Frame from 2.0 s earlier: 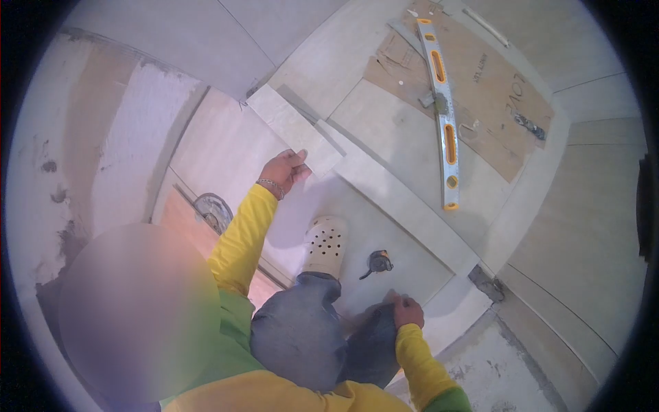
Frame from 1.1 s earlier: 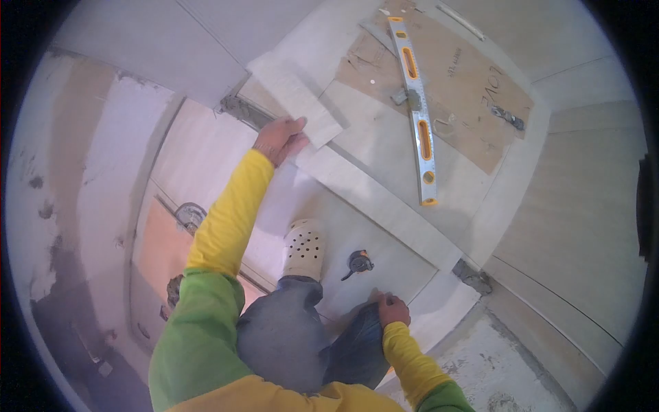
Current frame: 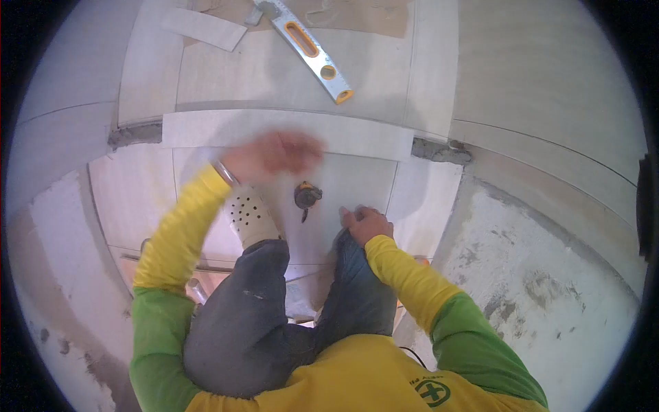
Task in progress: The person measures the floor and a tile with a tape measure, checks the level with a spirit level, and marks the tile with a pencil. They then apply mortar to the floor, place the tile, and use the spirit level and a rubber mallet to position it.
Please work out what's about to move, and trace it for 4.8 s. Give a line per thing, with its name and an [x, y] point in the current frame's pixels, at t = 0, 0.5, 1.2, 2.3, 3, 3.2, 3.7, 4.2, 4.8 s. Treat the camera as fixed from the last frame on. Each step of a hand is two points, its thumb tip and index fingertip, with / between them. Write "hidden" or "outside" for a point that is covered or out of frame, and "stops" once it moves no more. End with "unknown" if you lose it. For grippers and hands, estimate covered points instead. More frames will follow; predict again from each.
black and orange tape measure: [307, 195] [310, 212] [295, 220] [210, 228] [208, 228] [207, 226] [189, 205] [176, 180] [178, 180]
left hand: [309, 161]/[320, 149] [312, 222]/[316, 191] [296, 239]/[295, 208] [206, 219]/[210, 221] [205, 217]/[209, 220] [204, 213]/[209, 216] [178, 189]/[181, 195] [170, 172]/[168, 172] [171, 172]/[172, 170]
right hand: [348, 209]/[361, 210] [328, 209]/[332, 199] [304, 227]/[310, 221] [252, 136]/[248, 109] stops

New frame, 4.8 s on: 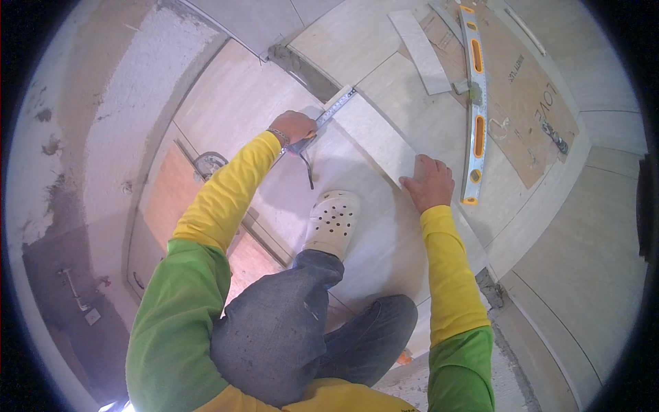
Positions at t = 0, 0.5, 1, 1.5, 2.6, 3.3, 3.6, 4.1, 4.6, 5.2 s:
black and orange tape measure: [301, 141] [306, 143] [431, 283] [444, 296] [440, 296] [417, 258] [397, 255] [331, 238] hidden hidden
left hand: [309, 132]/[307, 130] [315, 135]/[314, 131] [432, 283]/[437, 278] [433, 299]/[450, 288] [443, 293]/[448, 287] [440, 253]/[427, 253] [416, 247]/[413, 249] [343, 213]/[347, 222] [252, 259]/[258, 268] [237, 289]/[246, 296]
right hand: [406, 178]/[421, 156] [411, 183]/[428, 168] [395, 301]/[407, 291] [401, 299]/[411, 290] [402, 299]/[411, 290] [401, 284]/[410, 282] [404, 284]/[412, 283] [422, 318]/[429, 315] [393, 319]/[406, 315] unknown

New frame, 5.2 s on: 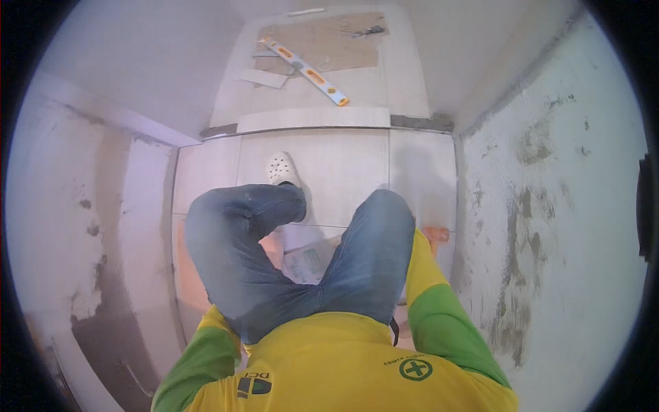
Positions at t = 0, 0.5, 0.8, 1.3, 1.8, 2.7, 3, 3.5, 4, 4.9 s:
black and orange tape measure: hidden hidden hidden hidden hidden [279, 172] [268, 177] [246, 187] [280, 204] [341, 234]
left hand: [232, 225]/[241, 231] [232, 221]/[241, 227] [232, 224]/[241, 229] [234, 231]/[243, 237] [224, 211]/[231, 220] [298, 168]/[284, 161] [286, 175]/[270, 167] [267, 192]/[255, 178] [356, 252]/[355, 233] [345, 247]/[346, 225]

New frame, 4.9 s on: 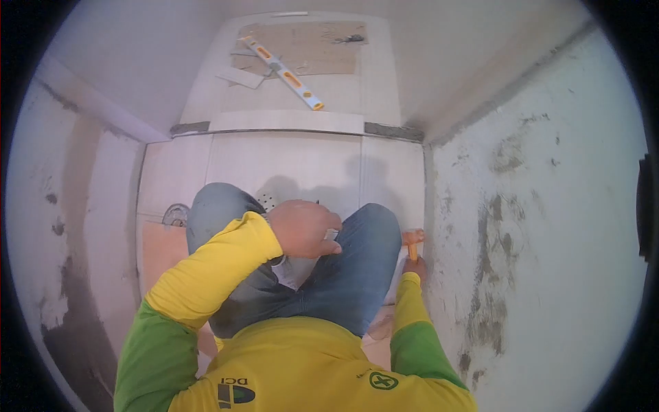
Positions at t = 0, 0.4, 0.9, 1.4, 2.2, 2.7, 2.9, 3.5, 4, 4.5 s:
black and orange tape measure: [329, 235] [340, 234] [337, 231] [337, 230] [327, 225] [327, 223] [330, 224] [331, 224] [334, 217] [329, 214]
left hand: [335, 248]/[334, 226] [345, 249]/[340, 226] [342, 243]/[337, 220] [343, 244]/[338, 222] [340, 238]/[332, 218] [342, 237]/[335, 216] [346, 236]/[340, 215] [346, 235]/[339, 214] [350, 233]/[342, 211] [343, 226]/[335, 205]
right hand: [409, 255]/[416, 256] [411, 258]/[418, 256] [411, 258]/[417, 256] [413, 249]/[421, 252] outside outside outside outside outside outside

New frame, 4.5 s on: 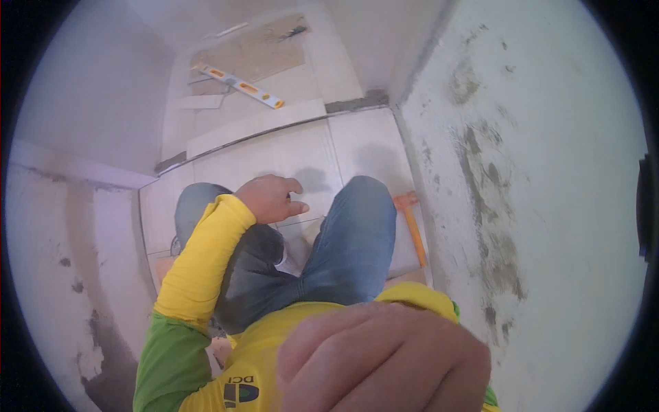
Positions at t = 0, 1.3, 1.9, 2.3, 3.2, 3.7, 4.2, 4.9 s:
short rectangular beige tile piece: [200, 102] [200, 102] [200, 102] [200, 102] [205, 102] [200, 73] [319, 57] [354, 90]
black and orange tape measure: [289, 196] hidden hidden [287, 73] [385, 130] [372, 127] [372, 136] [376, 137]
left hand: [304, 203]/[295, 186] [329, 177]/[316, 154] [264, 87]/[267, 87] [263, 62]/[262, 60] [205, 99]/[208, 94] [196, 69]/[197, 64] [307, 57]/[309, 53] [345, 88]/[346, 88]
right hand: outside [317, 207]/[317, 185] [259, 109]/[271, 105] [325, 74]/[331, 79] [420, 131]/[432, 140] [370, 136]/[387, 133] [365, 143]/[384, 142] [367, 143]/[386, 142]

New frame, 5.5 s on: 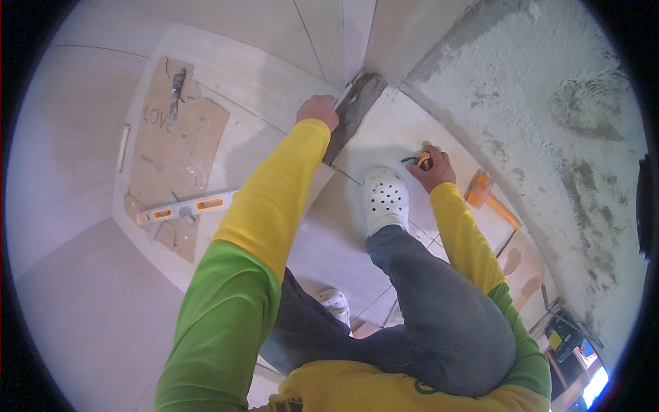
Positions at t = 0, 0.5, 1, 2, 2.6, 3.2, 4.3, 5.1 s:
short rectangular beige tile piece: [341, 100] [327, 116] [324, 120] [319, 129] [316, 129] [217, 165] [322, 119] [332, 111]
black and orange tape measure: [424, 161] [422, 161] [422, 160] [411, 166] stops
left hand: [331, 112]/[328, 106] [304, 140]/[297, 142] [287, 179]/[288, 175] [283, 176]/[281, 174] [274, 176]/[275, 180] [173, 157]/[186, 147] [301, 144]/[298, 141] [312, 137]/[310, 137]
right hand: [410, 166]/[427, 142] [408, 167]/[425, 143] [411, 159]/[433, 141] [346, 91]/[354, 91] [341, 89]/[346, 81] [245, 177]/[243, 165] [332, 183]/[332, 168] [353, 106]/[360, 98]

